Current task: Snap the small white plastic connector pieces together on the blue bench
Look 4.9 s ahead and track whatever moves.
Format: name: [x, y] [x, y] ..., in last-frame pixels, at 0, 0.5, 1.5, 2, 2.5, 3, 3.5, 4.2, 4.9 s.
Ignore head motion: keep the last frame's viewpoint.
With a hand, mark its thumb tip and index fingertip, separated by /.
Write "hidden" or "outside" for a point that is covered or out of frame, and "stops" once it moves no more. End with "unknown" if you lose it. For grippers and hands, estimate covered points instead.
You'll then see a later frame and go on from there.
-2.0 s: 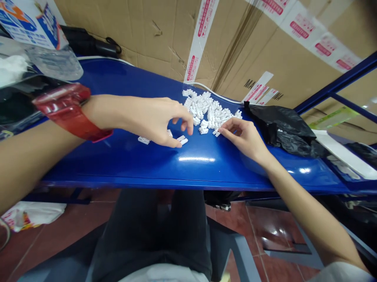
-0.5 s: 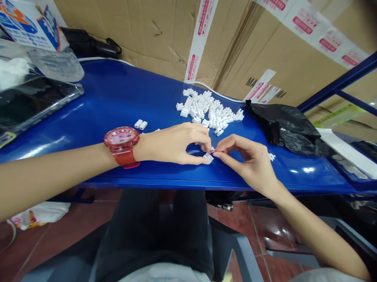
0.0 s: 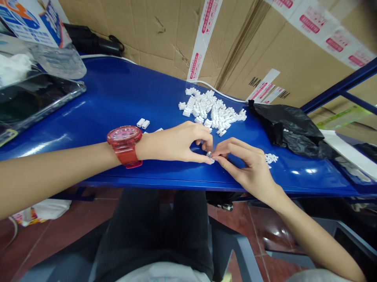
white plastic connector housing: [210, 156] [206, 151] [207, 152] [207, 154] [208, 153] [210, 144] [208, 127] hidden hidden
white plastic connector housing: hidden hidden hidden hidden hidden hidden [187, 142] [207, 154] [208, 154]
tiny white plastic clip: hidden hidden [221, 152] [218, 151] [209, 147] hidden hidden hidden hidden
left hand: [212, 160]/[208, 157] [211, 159]/[213, 147] [204, 155]/[209, 151] [205, 156]/[205, 151] [205, 156]/[204, 151] [194, 143]/[196, 131] [193, 151]/[184, 142] [205, 158]/[204, 153] [205, 158]/[204, 153]
right hand: [216, 158]/[213, 161] [276, 158]/[268, 150] [226, 155]/[218, 151] [223, 152]/[215, 153] [214, 150]/[212, 149] [221, 152]/[208, 143] [244, 146]/[238, 141] [223, 153]/[217, 153] [221, 151]/[214, 153]

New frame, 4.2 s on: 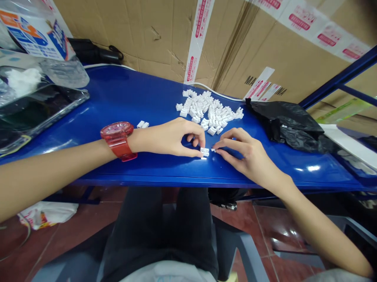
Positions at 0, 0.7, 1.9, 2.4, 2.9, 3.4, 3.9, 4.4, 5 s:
white plastic connector housing: hidden hidden hidden hidden hidden hidden hidden [161, 134] [201, 149]
tiny white plastic clip: hidden hidden hidden hidden hidden hidden hidden [229, 138] [207, 144]
left hand: [203, 156]/[202, 151] [202, 155]/[201, 151] [205, 157]/[202, 151] [205, 160]/[200, 152] [204, 158]/[205, 154] [206, 159]/[200, 151] [206, 158]/[201, 151] [166, 138]/[167, 120] [201, 154]/[198, 147]
right hand: [220, 150]/[214, 151] [217, 149]/[211, 150] [213, 150]/[206, 155] [219, 148]/[207, 144] [217, 147]/[212, 147] [212, 151]/[208, 154] [214, 154]/[207, 157] [228, 140]/[223, 132] [212, 146]/[212, 147]

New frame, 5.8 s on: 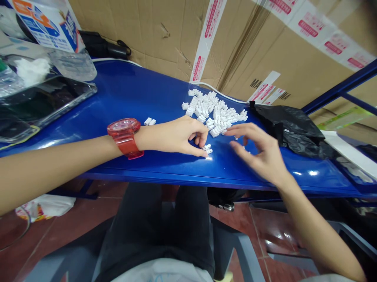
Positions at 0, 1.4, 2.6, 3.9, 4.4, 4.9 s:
white plastic connector housing: [207, 149] [208, 151] [212, 139] stops
tiny white plastic clip: hidden hidden hidden [241, 152] [210, 152] [209, 152]
left hand: [207, 156]/[202, 148] [208, 156]/[205, 149] [207, 158]/[209, 149] [208, 160]/[208, 156] [209, 162]/[202, 155] [208, 160]/[201, 155]
right hand: [232, 144]/[225, 137] [211, 150]/[211, 146] [231, 155]/[225, 154] [242, 154]/[237, 153] [214, 154]/[212, 155] [214, 158]/[210, 160]

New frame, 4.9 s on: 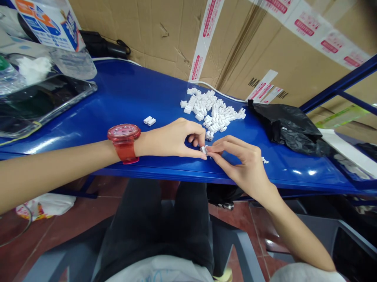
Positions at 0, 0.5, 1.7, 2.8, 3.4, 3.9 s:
white plastic connector housing: [204, 150] [211, 140] hidden hidden hidden hidden
white plastic connector housing: [150, 121] [150, 121] [220, 142] [219, 144] stops
tiny white plastic clip: hidden hidden hidden [232, 143] [223, 145] hidden
left hand: [205, 156]/[199, 152] [177, 128]/[173, 113] [224, 142]/[216, 146] [221, 151]/[220, 143] [224, 151]/[218, 147] [224, 153]/[216, 146]
right hand: [211, 154]/[208, 156] [238, 146]/[236, 131] [229, 140]/[227, 140] [235, 145]/[232, 145] [226, 147]/[224, 149] [224, 148]/[220, 150]

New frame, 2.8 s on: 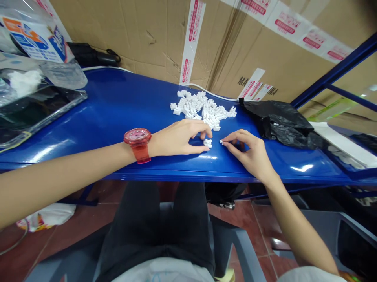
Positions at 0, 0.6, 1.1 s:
tiny white plastic clip: [221, 142] [210, 143] hidden
right hand: [224, 143]/[221, 143] [214, 146]/[212, 148] [211, 147]/[209, 149]

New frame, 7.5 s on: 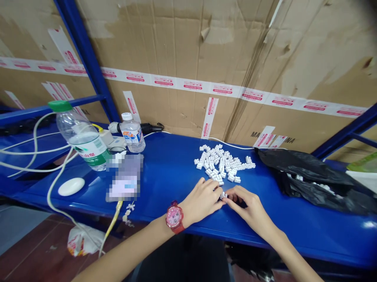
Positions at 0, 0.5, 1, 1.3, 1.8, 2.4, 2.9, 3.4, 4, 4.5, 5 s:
white plastic connector housing: [223, 196] [224, 197] [223, 198] [223, 198] [223, 197] [214, 206] [214, 207] [216, 200] [211, 202] stops
left hand: [224, 201]/[219, 197] [225, 204]/[219, 197] [135, 202]/[129, 191] [124, 195]/[120, 182] [149, 201]/[147, 188] [215, 208]/[217, 205] [213, 208]/[216, 206] [211, 207]/[215, 200] [208, 205]/[209, 203] [208, 207]/[211, 197] [210, 208]/[211, 199]
right hand: [225, 198]/[225, 200] [225, 199]/[225, 201] [224, 200]/[224, 201] [224, 200]/[224, 200] [224, 201]/[222, 197] [215, 209]/[215, 208] [215, 209]/[215, 210] [220, 202]/[219, 200] [213, 185]/[205, 186] [150, 185]/[138, 194] [198, 181]/[193, 185]

